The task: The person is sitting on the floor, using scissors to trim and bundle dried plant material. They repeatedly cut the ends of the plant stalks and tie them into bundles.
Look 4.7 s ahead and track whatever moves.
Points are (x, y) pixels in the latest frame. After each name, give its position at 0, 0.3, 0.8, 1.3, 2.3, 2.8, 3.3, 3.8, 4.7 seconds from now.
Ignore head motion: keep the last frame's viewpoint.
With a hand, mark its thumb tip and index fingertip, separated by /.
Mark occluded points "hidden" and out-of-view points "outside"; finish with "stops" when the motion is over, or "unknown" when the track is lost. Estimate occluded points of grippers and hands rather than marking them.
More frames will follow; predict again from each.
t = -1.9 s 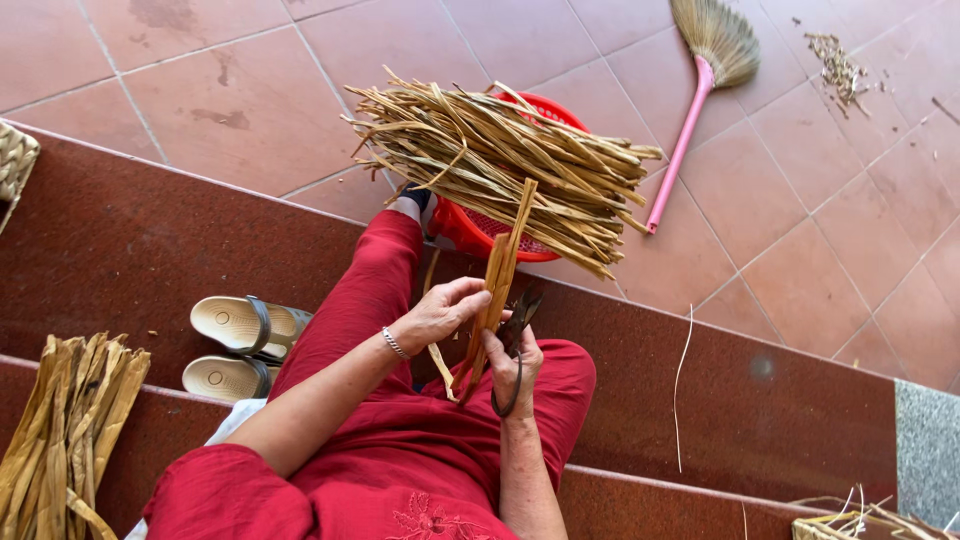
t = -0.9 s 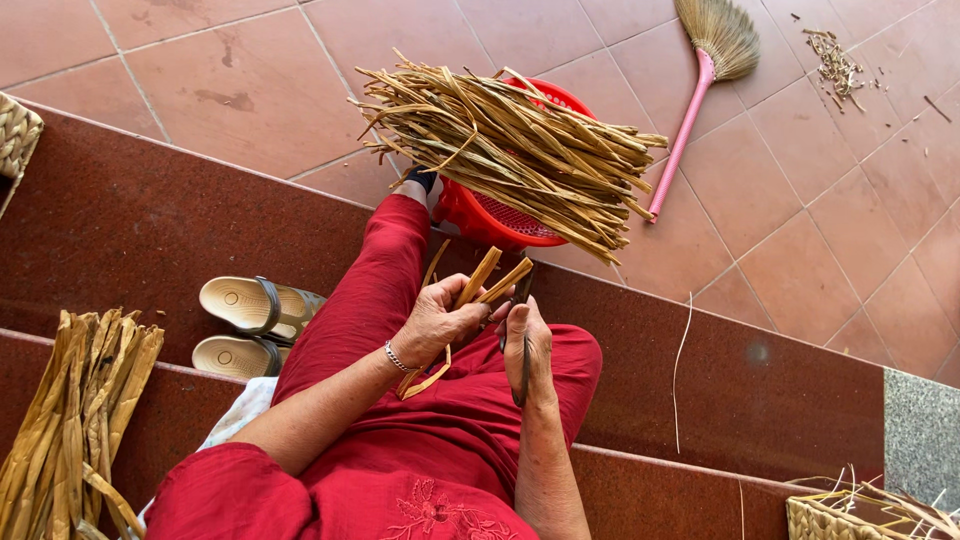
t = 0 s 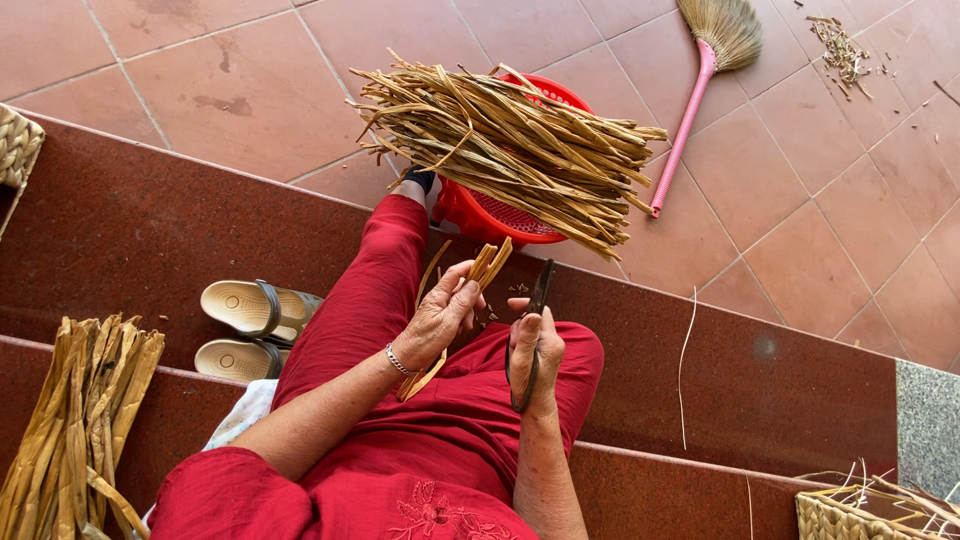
black metal scissors: (531, 322) (526, 322) (541, 315) (510, 333) (505, 331) (505, 330) (527, 330) (528, 330) (515, 299)
handful of dried plant stalks: (458, 307) (460, 313) (461, 313) (450, 306) (456, 310) (458, 315) (449, 287) (449, 230) (429, 290)
left hand: (473, 289)/(482, 266) (489, 306)/(492, 289) (493, 315)/(495, 307) (484, 294)/(486, 288) (486, 303)/(490, 303) (487, 308)/(491, 309) (477, 261)/(472, 239) (483, 180)/(477, 189) (453, 266)/(449, 266)
right hand: (536, 317)/(512, 308) (512, 317)/(505, 305) (517, 300)/(518, 296) (513, 319)/(488, 300) (506, 323)/(489, 317) (507, 322)/(489, 314) (557, 314)/(511, 316) (556, 316)/(514, 315) (501, 285)/(499, 277)

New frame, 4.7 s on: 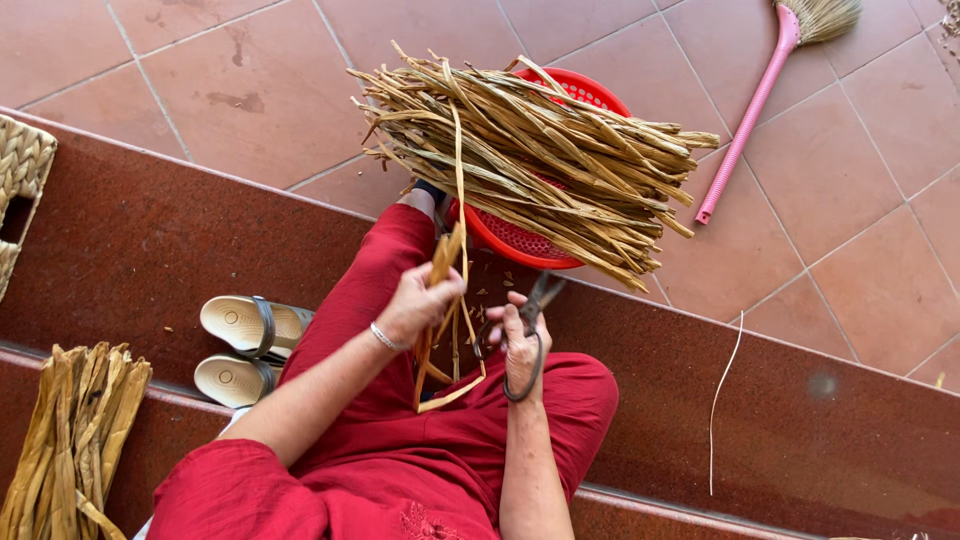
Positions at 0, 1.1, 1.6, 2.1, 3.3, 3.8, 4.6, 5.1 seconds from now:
black metal scissors: (528, 326) (528, 354) (554, 360) (562, 363) (565, 366) (564, 360) (563, 355) (564, 350)
handful of dried plant stalks: (434, 312) (463, 263) (542, 262) (557, 269) (504, 338) (519, 293) (544, 274) (511, 326)
left hand: (460, 287)/(456, 286) (500, 202)/(503, 203) (606, 231)/(600, 225) (608, 229)/(602, 231) (541, 329)/(536, 334) (564, 269)/(556, 258) (602, 254)/(598, 245) (552, 311)/(556, 314)
right hand: (512, 310)/(513, 298) (513, 336)/(515, 328) (563, 343)/(545, 332) (571, 345)/(552, 333) (575, 357)/(542, 351) (592, 348)/(550, 335) (589, 345)/(554, 332) (579, 340)/(549, 322)

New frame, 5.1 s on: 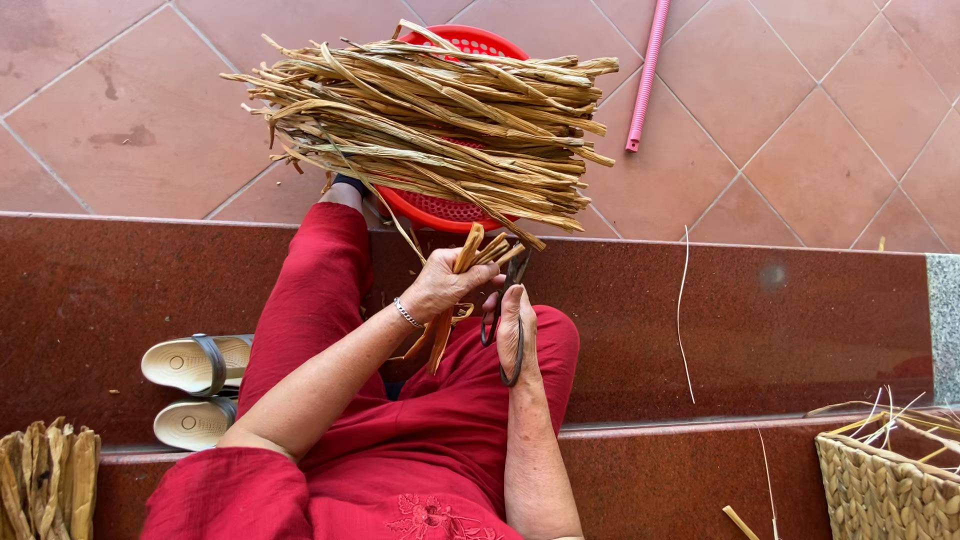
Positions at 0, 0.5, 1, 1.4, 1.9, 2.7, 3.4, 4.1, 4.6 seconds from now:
black metal scissors: (510, 303) (511, 306) (546, 317) (544, 319) (510, 316) (479, 325) (479, 327) (478, 324) (495, 315)
handful of dried plant stalks: (454, 293) (456, 300) (470, 262) (467, 254) (453, 289) (429, 300) (431, 297) (433, 303) (435, 306)
left hand: (489, 268)/(495, 271) (490, 281)/(497, 281) (518, 244)/(516, 237) (527, 241)/(527, 240) (486, 266)/(483, 256) (460, 284)/(465, 272) (465, 282)/(467, 274) (463, 287)/(468, 283) (463, 289)/(470, 281)
right hand: (519, 290)/(493, 280) (523, 296)/(493, 293) (579, 305)/(533, 299) (573, 308)/(531, 300) (506, 299)/(492, 286) (473, 311)/(469, 298) (479, 317)/(468, 319) (478, 320)/(468, 308) (515, 309)/(479, 304)

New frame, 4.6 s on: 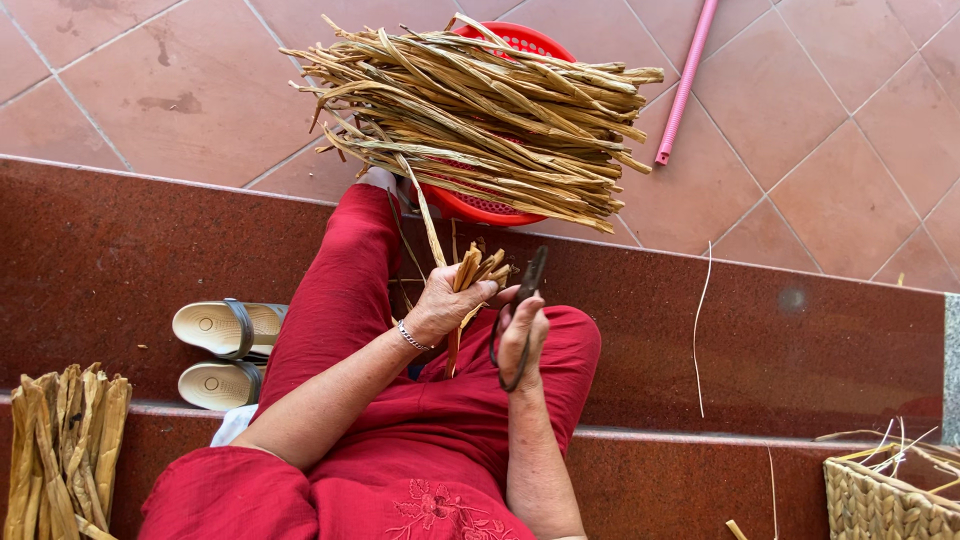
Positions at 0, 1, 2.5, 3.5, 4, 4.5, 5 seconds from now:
black metal scissors: (521, 310) (551, 321) (502, 314) (560, 321) (553, 315) (507, 319) (498, 318)
handful of dried plant stalks: (462, 297) (500, 227) (457, 293) (486, 254) (499, 264) (459, 289) (457, 291)
left hand: (492, 282)/(498, 275) (561, 211)/(562, 207) (493, 273)/(495, 273) (554, 239)/(557, 236) (544, 240)/(542, 235) (493, 271)/(495, 268) (488, 271)/(489, 268)
right hand: (543, 305)/(504, 299) (584, 310)/(536, 304) (498, 299)/(495, 284) (591, 311)/(549, 301) (566, 298)/(538, 289) (503, 300)/(495, 287) (495, 302)/(486, 297)

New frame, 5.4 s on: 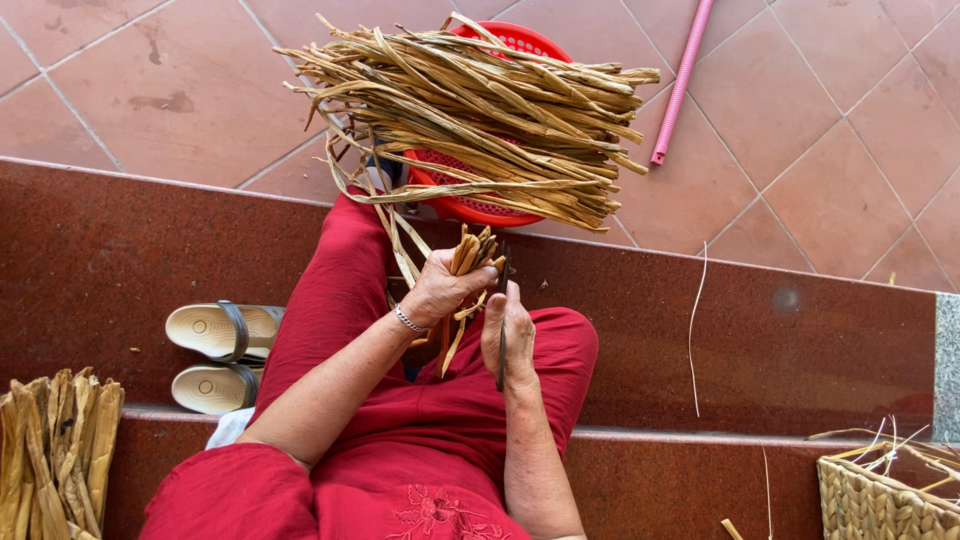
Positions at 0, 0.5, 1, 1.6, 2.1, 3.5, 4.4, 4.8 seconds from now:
black metal scissors: (502, 312) (503, 315) (499, 318) (501, 314) (529, 315) (523, 306) (502, 317) (500, 315)
handful of dried plant stalks: (461, 288) (453, 283) (457, 285) (459, 292) (464, 251) (457, 279) stops
left hand: (491, 272)/(493, 270) (485, 260)/(487, 257) (490, 268)/(490, 264) (488, 277)/(490, 274) (505, 217)/(505, 213) (491, 259)/(494, 263) stops
right hand: (502, 297)/(492, 287) (505, 299)/(484, 285) (496, 303)/(487, 301) (499, 305)/(490, 300) (528, 292)/(509, 299) (515, 282)/(511, 272) (494, 292)/(492, 284) (494, 294)/(487, 296)

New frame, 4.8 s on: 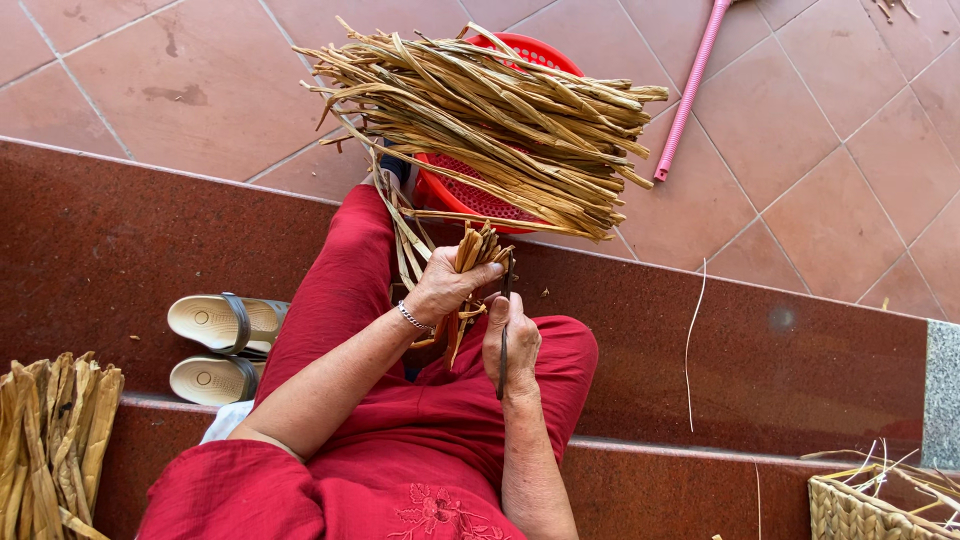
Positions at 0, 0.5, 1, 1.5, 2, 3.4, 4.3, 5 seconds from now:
black metal scissors: (504, 320) (508, 318) (505, 321) (561, 314) (530, 317) (510, 235) (497, 272) (498, 284)
handful of dried plant stalks: (458, 287) (456, 288) (448, 289) (438, 296) (174, 208) outside outside outside
left hand: (496, 268)/(499, 268) (495, 276)/(496, 275) (489, 281)/(493, 273) (494, 312)/(485, 305) (180, 137)/(138, 120) outside (114, 402)/(57, 423) (166, 443)/(11, 414)
right hand: (501, 298)/(492, 301) (510, 301)/(491, 309) (507, 312)/(489, 304) (574, 293)/(543, 295) (530, 292)/(513, 293) (520, 211)/(503, 214) (473, 260)/(481, 255) (469, 280)/(481, 273)

